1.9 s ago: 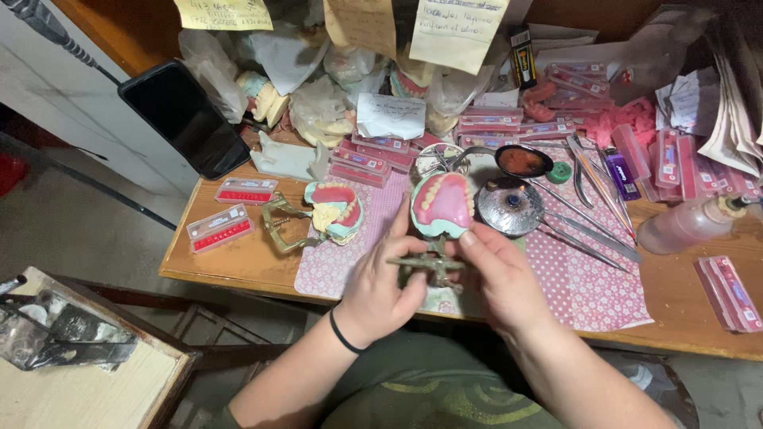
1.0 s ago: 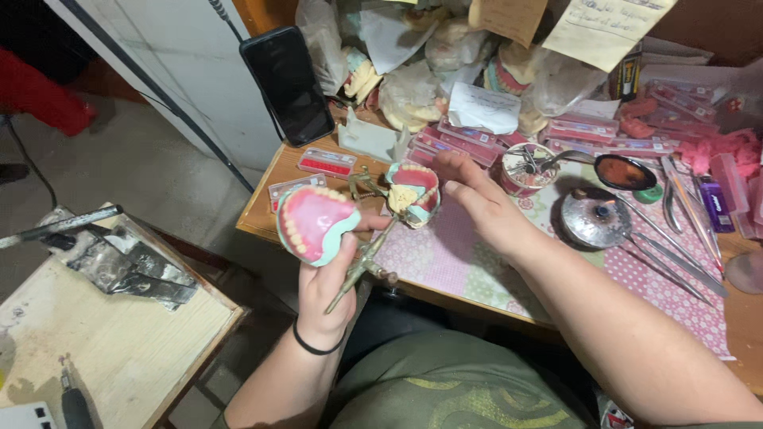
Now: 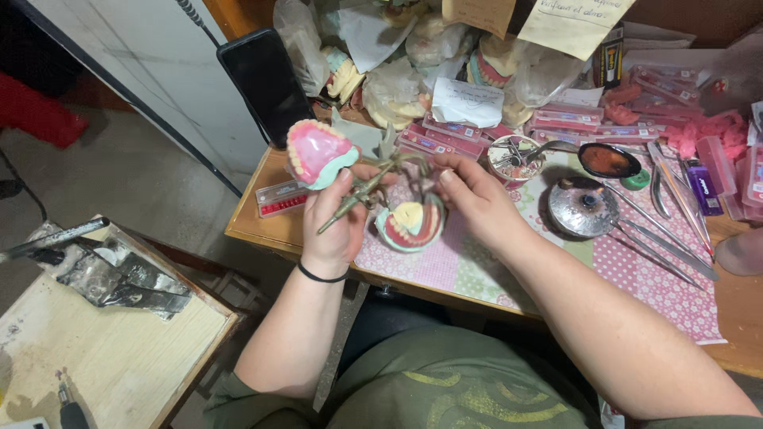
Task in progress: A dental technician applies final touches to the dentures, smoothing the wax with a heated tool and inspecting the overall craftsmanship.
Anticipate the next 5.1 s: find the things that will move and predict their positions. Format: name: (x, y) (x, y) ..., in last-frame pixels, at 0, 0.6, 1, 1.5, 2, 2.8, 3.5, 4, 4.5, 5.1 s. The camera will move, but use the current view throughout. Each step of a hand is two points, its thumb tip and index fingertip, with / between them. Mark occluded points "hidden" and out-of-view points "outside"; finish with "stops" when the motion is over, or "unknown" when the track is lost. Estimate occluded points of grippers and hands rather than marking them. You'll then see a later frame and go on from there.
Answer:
upper denture on plaster cast with articulator arm: (320, 155) (350, 155) (411, 137) (437, 159) (426, 174) (445, 187) (391, 123) (430, 160) (444, 141) (429, 164)
lower denture on plaster cast with articulator base: (410, 223) (424, 243) (464, 262) (460, 258) (458, 263) (466, 263) (433, 204) (436, 199) (446, 178) (432, 195)
left hand: (348, 175)/(374, 175) (395, 175)/(380, 152) (455, 178)/(441, 138) (469, 200)/(462, 161) (456, 210)/(450, 173) (441, 213)/(460, 161) (425, 139)/(414, 112) (438, 153)/(448, 133) (438, 228)/(437, 115) (436, 229)/(416, 144)
right hand: (446, 179)/(433, 165) (435, 202)/(431, 201) (488, 178)/(443, 166) (504, 178)/(467, 184) (486, 188)/(438, 195) (478, 183)/(465, 199) (461, 233)/(442, 175) (461, 217)/(448, 175) (456, 193)/(451, 160) (445, 207)/(436, 184)

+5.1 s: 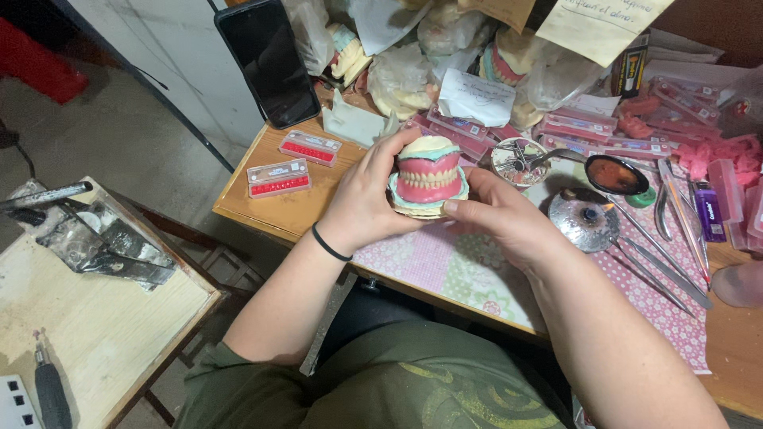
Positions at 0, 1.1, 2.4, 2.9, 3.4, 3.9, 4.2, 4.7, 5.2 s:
upper denture on plaster cast with articulator arm: (428, 161) (424, 175) (428, 195) (418, 178) (434, 186) stops
lower denture on plaster cast with articulator base: (428, 194) (426, 205) (422, 222) (415, 204) (421, 206) (421, 206) (421, 206) (421, 206) hidden
left hand: (428, 229)/(417, 139) (433, 243)/(411, 157) (418, 250)/(427, 176) (406, 234)/(421, 159) (464, 278)/(466, 254) (505, 282)/(506, 261) (547, 297)/(539, 213) (509, 334)/(585, 227) (385, 267)/(419, 159)
right hand: (440, 209)/(433, 183) (438, 213)/(441, 163) (458, 230)/(464, 158) (459, 232)/(459, 159) (544, 287)/(533, 267) (592, 306)/(590, 287) (688, 323)/(691, 277) outside/(666, 259) outside

